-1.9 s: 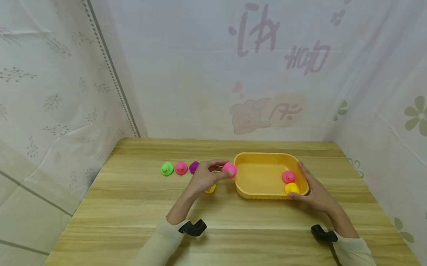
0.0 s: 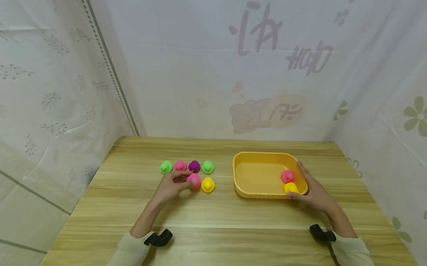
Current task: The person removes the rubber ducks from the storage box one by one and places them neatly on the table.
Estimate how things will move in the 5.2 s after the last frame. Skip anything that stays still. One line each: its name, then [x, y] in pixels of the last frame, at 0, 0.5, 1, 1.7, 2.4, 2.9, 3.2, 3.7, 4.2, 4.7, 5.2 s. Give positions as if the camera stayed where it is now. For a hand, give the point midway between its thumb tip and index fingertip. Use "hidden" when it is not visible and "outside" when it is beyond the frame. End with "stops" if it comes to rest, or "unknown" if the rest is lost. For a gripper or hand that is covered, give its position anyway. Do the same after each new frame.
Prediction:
left hand: [189, 179] [187, 183] [185, 182] [191, 171] [207, 162] [218, 157] [227, 156] [240, 156] [253, 158] [264, 163] [271, 165]

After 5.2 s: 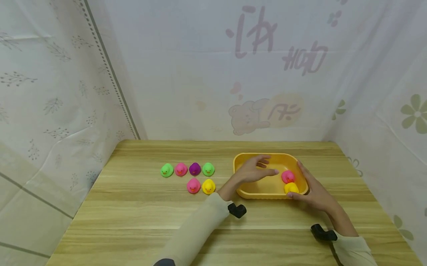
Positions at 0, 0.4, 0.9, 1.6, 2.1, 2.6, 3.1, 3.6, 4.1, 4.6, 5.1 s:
pink rubber duck: [288, 177] [288, 177] [288, 177] [289, 177] [288, 177] [286, 175] [282, 172] [280, 171] [278, 171] [273, 170] [260, 168]
left hand: [271, 165] [276, 169] [282, 172] [287, 174] [288, 175] [285, 174] [282, 171] [280, 171] [278, 171] [272, 171] [259, 169]

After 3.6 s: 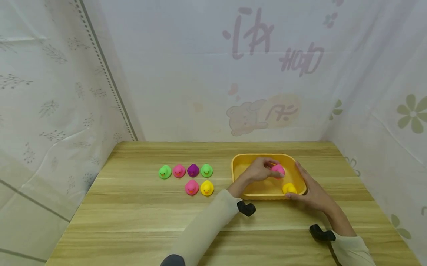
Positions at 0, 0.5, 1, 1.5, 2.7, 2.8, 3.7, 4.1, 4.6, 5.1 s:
pink rubber duck: [278, 171] [276, 171] [271, 171] [258, 169] [221, 169] [218, 170] [192, 175] [183, 179] [178, 185] [176, 189]
left hand: [278, 172] [276, 172] [270, 172] [257, 170] [218, 169] [215, 169] [189, 175] [180, 179] [173, 184] [172, 188]

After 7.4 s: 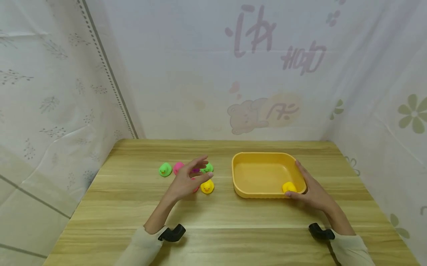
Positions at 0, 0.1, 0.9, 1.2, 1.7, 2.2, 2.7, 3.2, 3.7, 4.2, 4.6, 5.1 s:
yellow rubber duck: [289, 188] [289, 188] [289, 188] [289, 188] [289, 188] [289, 188] [289, 188] [289, 188] [290, 188] [289, 186] [286, 183] [283, 180]
left hand: [205, 166] [209, 166] [230, 162] [239, 162] [251, 160] [271, 166] [279, 173] [286, 181] [290, 185] [288, 188] [285, 184] [282, 179]

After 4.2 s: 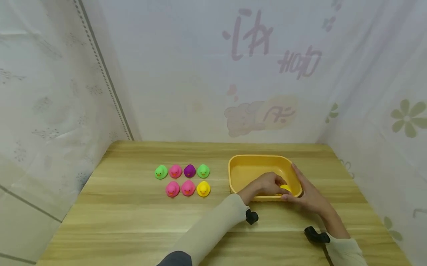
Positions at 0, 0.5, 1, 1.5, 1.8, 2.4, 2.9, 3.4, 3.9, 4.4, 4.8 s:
yellow rubber duck: [286, 189] [282, 186] [279, 183] [275, 180] [271, 178] [265, 176] [256, 174] [245, 171] [233, 169] [215, 169] [197, 169]
left hand: [284, 191] [281, 187] [279, 182] [276, 181] [271, 179] [264, 176] [255, 174] [243, 172] [231, 169] [211, 168] [193, 168]

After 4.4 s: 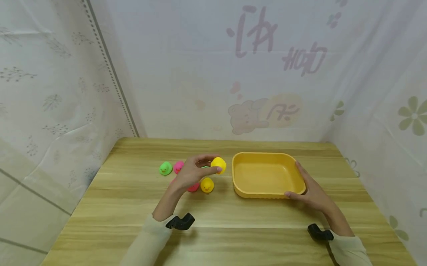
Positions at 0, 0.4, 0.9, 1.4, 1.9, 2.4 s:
yellow rubber duck: [218, 166] [200, 165] [183, 170] [172, 171] [163, 178] [162, 183]
left hand: [215, 165] [197, 165] [178, 169] [166, 171] [157, 176] [156, 182]

